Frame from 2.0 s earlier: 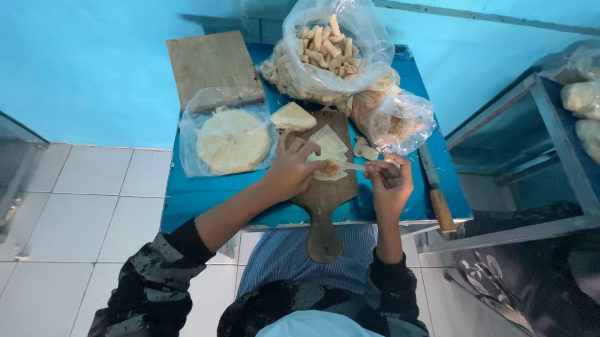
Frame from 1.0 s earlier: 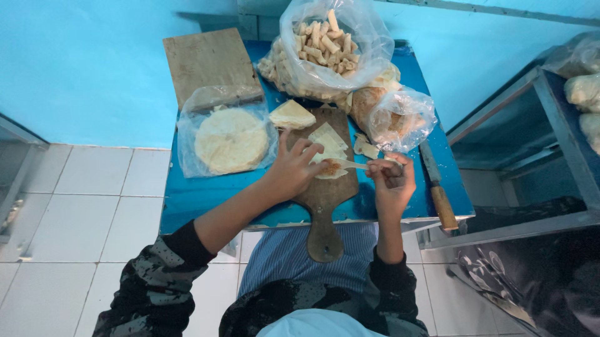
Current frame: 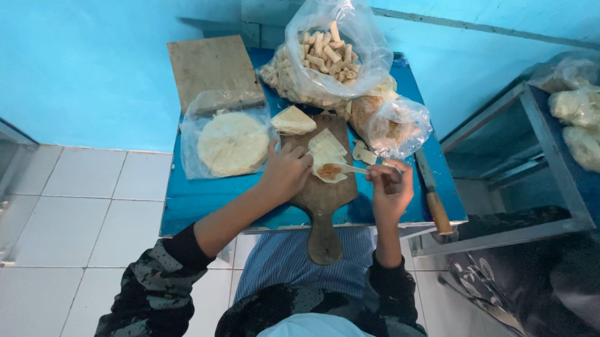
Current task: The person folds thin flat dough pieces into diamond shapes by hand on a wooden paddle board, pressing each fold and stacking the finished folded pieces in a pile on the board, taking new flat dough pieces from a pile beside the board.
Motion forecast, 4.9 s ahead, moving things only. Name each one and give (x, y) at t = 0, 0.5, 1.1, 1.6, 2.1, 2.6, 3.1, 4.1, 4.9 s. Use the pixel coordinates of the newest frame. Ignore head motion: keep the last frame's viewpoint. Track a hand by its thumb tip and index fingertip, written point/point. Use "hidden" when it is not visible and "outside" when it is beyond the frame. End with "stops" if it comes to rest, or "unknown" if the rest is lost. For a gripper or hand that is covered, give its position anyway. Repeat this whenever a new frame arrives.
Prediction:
small white plastic spoon: (351, 168) (349, 169) (348, 169) (347, 169) (398, 154) hidden hidden hidden hidden
left hand: (309, 170)/(307, 166) (311, 170)/(311, 168) (312, 171)/(314, 167) (312, 171)/(314, 167) (323, 172)/(325, 169) (324, 175)/(324, 172) (327, 175)/(325, 172) (326, 183)/(326, 173) (323, 172)/(324, 169)
right hand: (374, 171)/(389, 162) (372, 174)/(388, 166) (372, 172)/(386, 164) (370, 171)/(384, 163) (426, 163)/(443, 157) (381, 165)/(398, 152) (345, 175)/(356, 156) (338, 173)/(342, 156) (336, 171)/(336, 145)

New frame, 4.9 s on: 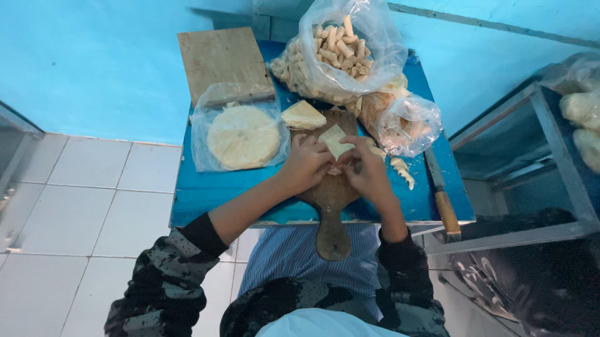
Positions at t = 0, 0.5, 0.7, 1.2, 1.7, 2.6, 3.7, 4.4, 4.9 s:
thin dough wrapper with filling: (336, 167) (335, 165) (335, 164) (339, 163) (339, 161) (332, 143) (366, 139) hidden hidden
left hand: (329, 168)/(330, 165) (328, 169)/(330, 162) (326, 168)/(328, 164) (326, 163)/(328, 161) (324, 164)/(327, 159) (326, 151)/(328, 134) (330, 150)/(326, 134) (314, 155)/(314, 148) (310, 164)/(311, 155)
right hand: (343, 167)/(344, 142) (339, 170)/(339, 145) (341, 170)/(339, 139) (337, 168)/(338, 144) (336, 166)/(336, 143) (341, 150)/(351, 125) (360, 145)/(386, 118) (394, 142)/(412, 123) (401, 136)/(416, 129)

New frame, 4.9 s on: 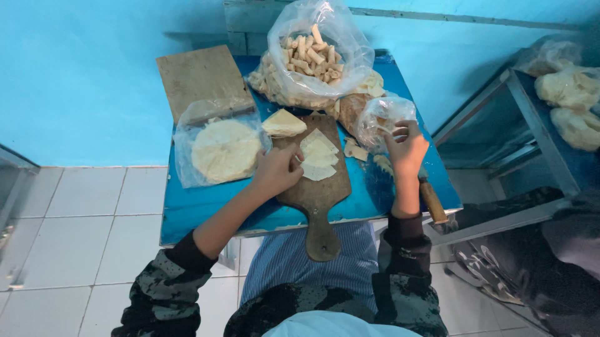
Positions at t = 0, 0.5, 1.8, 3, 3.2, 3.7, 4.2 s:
small white plastic spoon: (390, 132) (394, 123) (388, 121) (342, 160) (335, 161) (330, 164) (418, 134)
left hand: (299, 170)/(300, 161) (299, 169)/(300, 161) (317, 180)/(313, 156) (304, 166)/(304, 159) (304, 165)/(303, 159) (304, 165)/(304, 157) (308, 168)/(310, 162)
right hand: (385, 133)/(399, 125) (387, 123)/(398, 119) (387, 122)/(396, 109) (365, 155)/(373, 144) (356, 162)/(366, 148) (358, 170)/(364, 162) (432, 139)/(448, 133)

